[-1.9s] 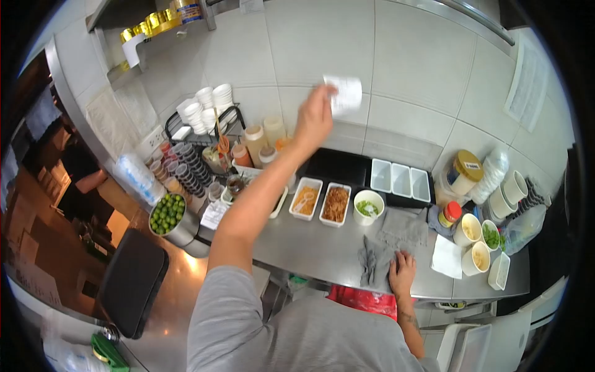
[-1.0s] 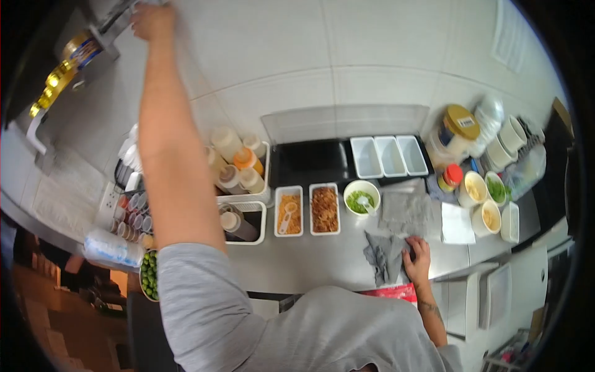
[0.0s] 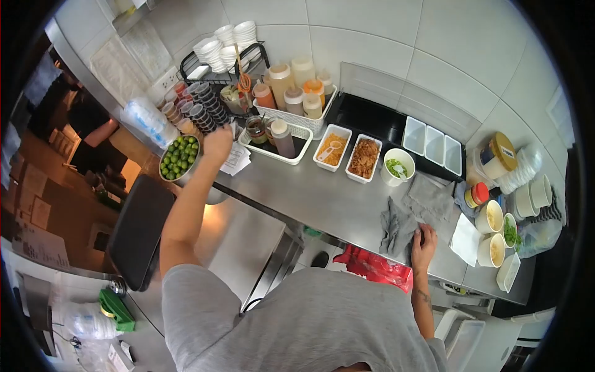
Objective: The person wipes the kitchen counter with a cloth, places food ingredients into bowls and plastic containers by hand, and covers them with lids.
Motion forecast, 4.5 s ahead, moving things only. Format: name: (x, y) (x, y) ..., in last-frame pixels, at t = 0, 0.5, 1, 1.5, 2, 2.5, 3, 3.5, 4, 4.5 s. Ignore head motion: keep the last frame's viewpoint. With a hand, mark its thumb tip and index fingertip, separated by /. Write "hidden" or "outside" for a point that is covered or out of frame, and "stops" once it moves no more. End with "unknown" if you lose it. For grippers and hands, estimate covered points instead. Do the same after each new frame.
crumpled gray cloth: (397, 228) (397, 228) (397, 228) (397, 228) (397, 228) (397, 228) (397, 228) (397, 228) (404, 227) (337, 230)
left hand: (225, 135)/(224, 130) (244, 169)/(242, 158) (287, 230)/(284, 220) (262, 278)/(257, 270) (264, 279)/(258, 271) (265, 279)/(258, 272) (265, 279)/(257, 272) (264, 281)/(256, 274) (259, 290)/(251, 280) (204, 351)/(203, 346)
right hand: (418, 232)/(421, 226) (420, 233)/(422, 228) (410, 241)/(418, 229) (403, 244)/(405, 232) (408, 245)/(409, 233) (409, 243)/(410, 232) (410, 244)/(410, 233) (412, 243)/(410, 232) (413, 237)/(412, 225) (346, 237)/(343, 227)

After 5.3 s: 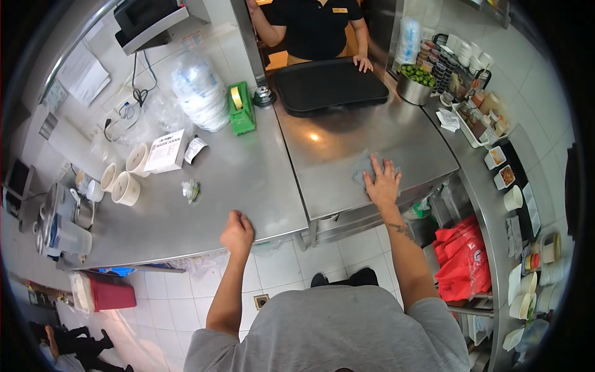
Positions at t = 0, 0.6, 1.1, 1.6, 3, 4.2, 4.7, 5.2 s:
right hand: (367, 173)/(375, 157) (372, 171)/(377, 156) (365, 170)/(377, 156) (348, 166)/(355, 149) (353, 159)/(355, 146) (354, 160)/(355, 147) (353, 158)/(368, 150) (349, 161)/(360, 150)

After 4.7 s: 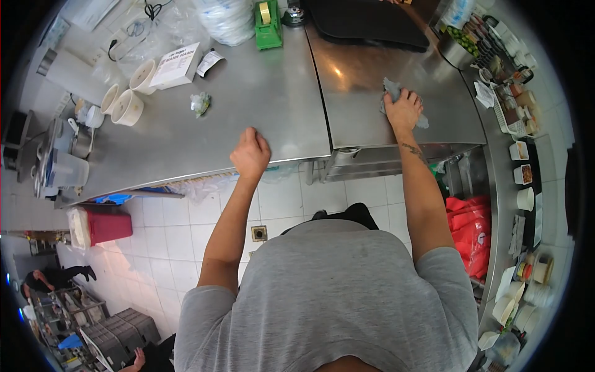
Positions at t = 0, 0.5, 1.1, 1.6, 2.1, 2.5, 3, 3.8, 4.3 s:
crumpled gray cloth: (400, 102) (396, 103) (392, 108) (332, 103) (285, 143) (241, 149) (150, 157) (145, 143) (145, 151)
left hand: (259, 135)/(256, 134) (260, 135)/(256, 135) (259, 136)/(256, 136) (258, 134)/(256, 135) (256, 126)/(251, 123) (238, 140)/(235, 123) (147, 148)/(146, 143) (154, 133)/(146, 125) (144, 133)/(138, 127)
right hand: (388, 95)/(404, 91) (383, 97)/(395, 89) (382, 103)/(393, 91) (324, 109)/(328, 91) (279, 118)/(274, 105) (251, 90)/(249, 87) (210, 62)/(214, 64) (188, 64)/(196, 58) (187, 68)/(192, 62)

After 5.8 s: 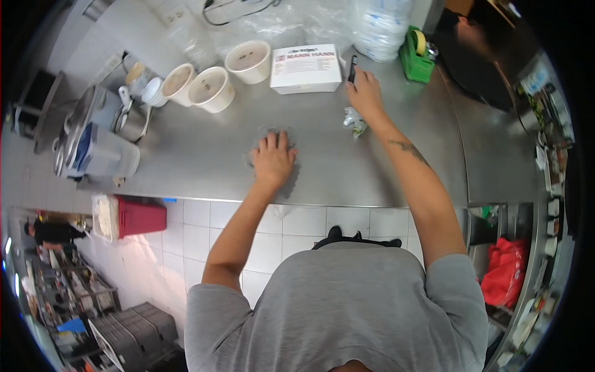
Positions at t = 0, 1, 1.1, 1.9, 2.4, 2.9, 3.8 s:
crumpled gray cloth: (276, 161) (342, 184) (309, 183) (258, 167) (258, 167) hidden hidden
small curled receipt: hidden (363, 114) (376, 113) (477, 204) hidden hidden hidden
small clear plastic bag: (354, 122) (362, 125) (366, 123) (461, 207) (508, 252) (537, 214) (556, 216)
left hand: (294, 149)/(285, 133) (354, 199)/(360, 178) (329, 187)/(333, 165) (461, 191)/(460, 189) (512, 238)/(509, 240) (530, 191)/(528, 194) (559, 211)/(558, 213)
right hand: (349, 83)/(357, 69) (356, 119)/(354, 106) (366, 117)/(359, 108) (468, 206)/(466, 201) (515, 260)/(513, 261) (553, 231)/(552, 231) (560, 216)/(559, 216)

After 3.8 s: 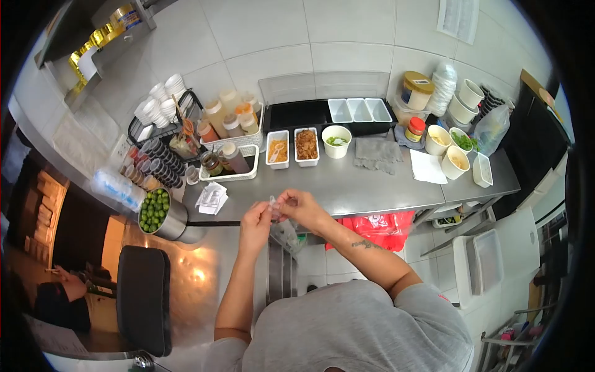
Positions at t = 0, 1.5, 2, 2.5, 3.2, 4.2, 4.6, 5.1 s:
small clear plastic bag: (278, 214) (311, 205) (306, 218) (302, 221) (292, 212) (287, 229) (282, 229) (285, 215)
left hand: (268, 207)/(273, 205) (296, 202)/(299, 193) (291, 210)/(288, 206) (287, 221)/(286, 215) (302, 203)/(294, 192) (289, 216)/(297, 211) (286, 219)/(289, 217) (169, 204)/(169, 204)
right hand: (276, 205)/(277, 206) (326, 200)/(320, 197) (318, 215)/(315, 213) (317, 206)/(316, 207) (324, 200)/(316, 195) (298, 213)/(296, 213) (298, 215)/(295, 212) (306, 208)/(301, 202)

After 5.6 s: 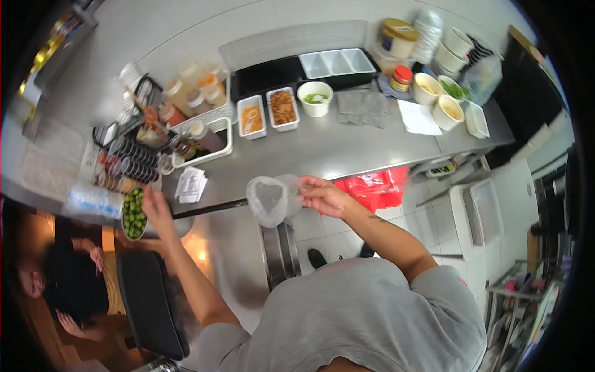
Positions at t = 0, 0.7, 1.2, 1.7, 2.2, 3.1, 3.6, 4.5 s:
small clear plastic bag: (273, 199) hidden hidden (423, 134) (418, 111) stops
left hand: (161, 193)/(148, 186) (411, 228)/(414, 221) (430, 202)/(430, 197) (432, 126)/(427, 117) (454, 146)/(450, 132) (455, 183)/(454, 173) (454, 196)/(452, 188) (474, 157)/(469, 156)
right hand: (304, 191)/(295, 181) (419, 235)/(415, 230) (428, 214)/(422, 212) (446, 201)/(442, 200) (480, 151)/(477, 150) (455, 146)/(450, 145) (474, 143)/(467, 143) (485, 152)/(473, 142)

